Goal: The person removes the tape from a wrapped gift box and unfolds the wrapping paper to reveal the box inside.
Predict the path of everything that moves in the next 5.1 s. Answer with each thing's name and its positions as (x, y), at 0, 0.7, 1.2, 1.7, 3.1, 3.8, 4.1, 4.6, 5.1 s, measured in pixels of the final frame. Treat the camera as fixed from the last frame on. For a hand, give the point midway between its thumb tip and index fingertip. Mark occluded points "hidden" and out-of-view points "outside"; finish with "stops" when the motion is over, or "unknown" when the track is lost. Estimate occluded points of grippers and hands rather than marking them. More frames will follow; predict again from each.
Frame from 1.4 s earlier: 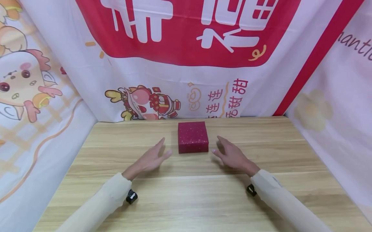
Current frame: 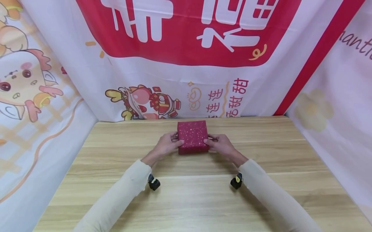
red glittery wrapped gift box: (193, 137) (193, 134) (194, 137) (194, 138) (193, 139) (194, 145) (193, 148) stops
left hand: (179, 136) (179, 135) (178, 130) (181, 133) (178, 139) (178, 142) (178, 146) stops
right hand: (203, 137) (203, 133) (205, 130) (203, 131) (203, 139) (202, 144) (203, 148) (206, 142) (204, 143)

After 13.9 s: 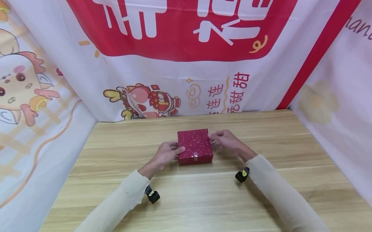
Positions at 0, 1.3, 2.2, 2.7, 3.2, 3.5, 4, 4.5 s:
left hand: (180, 145) (179, 145) (178, 144) (177, 144) (178, 146) (174, 143) (183, 141) (188, 149)
right hand: (206, 138) (214, 143) (216, 140) (210, 143) (207, 146) stops

